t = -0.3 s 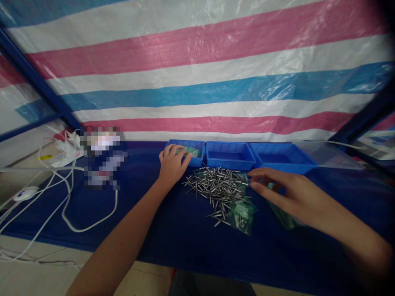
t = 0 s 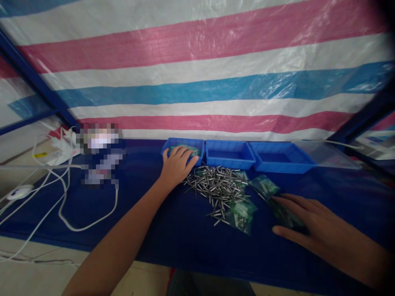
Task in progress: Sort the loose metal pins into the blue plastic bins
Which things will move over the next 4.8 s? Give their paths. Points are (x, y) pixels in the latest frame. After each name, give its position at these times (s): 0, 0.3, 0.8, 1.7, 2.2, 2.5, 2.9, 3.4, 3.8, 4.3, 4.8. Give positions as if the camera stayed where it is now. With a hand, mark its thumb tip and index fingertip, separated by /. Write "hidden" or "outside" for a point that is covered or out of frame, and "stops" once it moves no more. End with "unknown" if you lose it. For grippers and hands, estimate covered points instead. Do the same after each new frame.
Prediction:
small green plastic bag of pins: (286, 215) (289, 212) (232, 180) (217, 170) (219, 166) (221, 172) (192, 146) (188, 149) hidden hidden hidden
left hand: (197, 159)/(195, 154) (200, 162)/(199, 153) (220, 183)/(219, 189) (212, 174)/(213, 176) (213, 171)/(216, 172) (219, 178)/(216, 177) (187, 152)/(189, 150) (184, 154)/(182, 149) (227, 203)/(219, 191) (244, 232)/(243, 227) (246, 227)/(245, 223)
right hand: (278, 228)/(272, 200) (289, 216)/(275, 200) (234, 188)/(220, 180) (229, 176)/(229, 184) (235, 170)/(230, 173) (232, 175)/(231, 174) (236, 173)/(234, 165) (224, 202)/(220, 191) (229, 199)/(221, 188) (232, 194)/(224, 188) (232, 189)/(226, 186)

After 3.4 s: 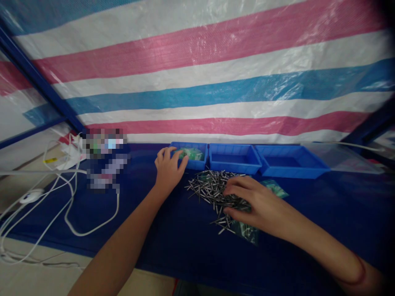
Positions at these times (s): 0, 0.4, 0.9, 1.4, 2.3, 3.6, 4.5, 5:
small green plastic bag of pins: (247, 229) (247, 229) (251, 226) (252, 223) (234, 187) (231, 174) (174, 142) (186, 153)
left hand: (187, 158)/(185, 154) (231, 212)/(223, 198) (250, 243)/(249, 237) (252, 238)/(252, 232) (225, 185)/(228, 184) (219, 174)/(221, 175) (168, 145)/(166, 142) (184, 154)/(186, 152)
right hand: (228, 209)/(224, 198) (234, 206)/(225, 194) (237, 201)/(228, 195) (237, 196)/(231, 192) (237, 190)/(236, 192) (245, 176)/(238, 173) (246, 174)/(243, 165) (257, 216)/(258, 209)

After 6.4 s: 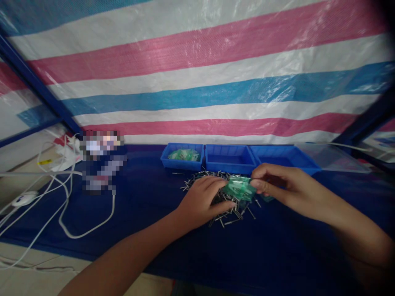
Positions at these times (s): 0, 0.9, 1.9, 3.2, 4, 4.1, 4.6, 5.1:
small green plastic bag of pins: (239, 189) (229, 180) (202, 156) hidden hidden hidden hidden hidden
small green plastic bag of pins: (265, 196) hidden hidden (255, 174) (227, 177) (227, 176) (222, 175) (187, 148)
left hand: (237, 208)/(229, 187) (217, 181)/(216, 192) (193, 162)/(193, 158) (221, 187)/(223, 176) (219, 182)/(220, 187) (219, 181)/(221, 185) (216, 179)/(215, 176) (180, 151)/(180, 146)
right hand: (253, 186)/(256, 189) (239, 181)/(247, 192) (243, 171)/(240, 166) (260, 172)/(258, 176) (237, 177)/(237, 180) (237, 176)/(235, 178) (233, 181)/(232, 177) (240, 174)/(237, 167)

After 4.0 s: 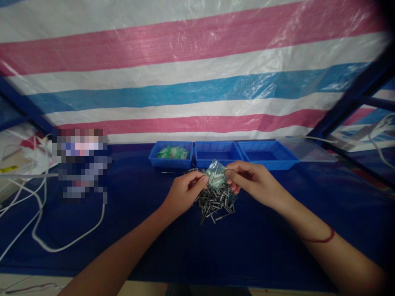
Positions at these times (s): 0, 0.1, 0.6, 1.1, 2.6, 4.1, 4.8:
small green plastic bag of pins: (215, 174) (215, 174) (211, 173) (175, 147) hidden hidden hidden
small green plastic bag of pins: hidden hidden hidden hidden (228, 173) (213, 172) (208, 171)
left hand: (208, 180)/(209, 185) (208, 179)/(210, 183) (205, 178)/(204, 175) (168, 150)/(168, 145) (224, 223)/(230, 201) (205, 178)/(206, 181) (201, 175)/(199, 172)
right hand: (225, 174)/(225, 177) (225, 173)/(223, 175) (221, 179)/(221, 174) (228, 172)/(225, 164) (232, 174)/(236, 175) (225, 174)/(224, 174) (222, 180)/(219, 171)

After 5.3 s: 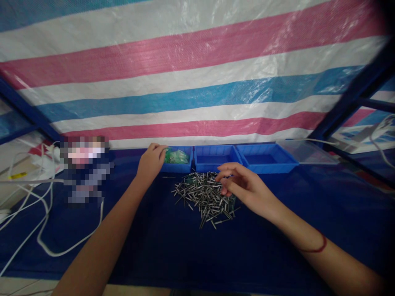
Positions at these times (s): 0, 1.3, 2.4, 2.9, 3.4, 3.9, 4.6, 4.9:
small green plastic bag of pins: (230, 202) (231, 199) (234, 184) (216, 182) (213, 181) (212, 177) (185, 150) (180, 153)
left hand: (164, 151)/(167, 149) (222, 209)/(229, 195) (223, 210)/(224, 187) (213, 188)/(211, 192) (207, 183)/(204, 192) (201, 174)/(205, 177) (179, 154)/(179, 151) (177, 148)/(181, 148)
right hand: (222, 181)/(219, 172) (237, 193)/(232, 190) (238, 172)/(242, 174) (227, 176)/(229, 173) (221, 177)/(225, 184) (226, 174)/(219, 175) (230, 173)/(231, 162) (233, 170)/(233, 159)

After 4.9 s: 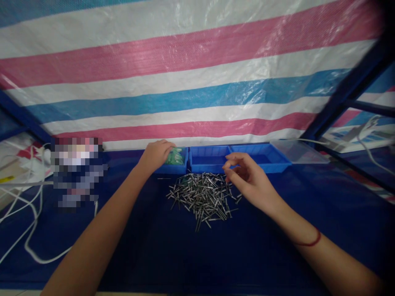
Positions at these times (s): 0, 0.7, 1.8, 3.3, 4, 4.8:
small green plastic bag of pins: hidden hidden (198, 177) (197, 174) (154, 141) hidden
left hand: (171, 149)/(176, 149) (192, 187)/(198, 181) (215, 219)/(203, 182) (187, 172)/(188, 173) (148, 147)/(150, 145) (191, 187)/(193, 179)
right hand: (227, 171)/(227, 160) (209, 211)/(200, 190) (202, 178)/(204, 179) (205, 168)/(208, 170) (209, 166)/(212, 159) (210, 184)/(210, 186)

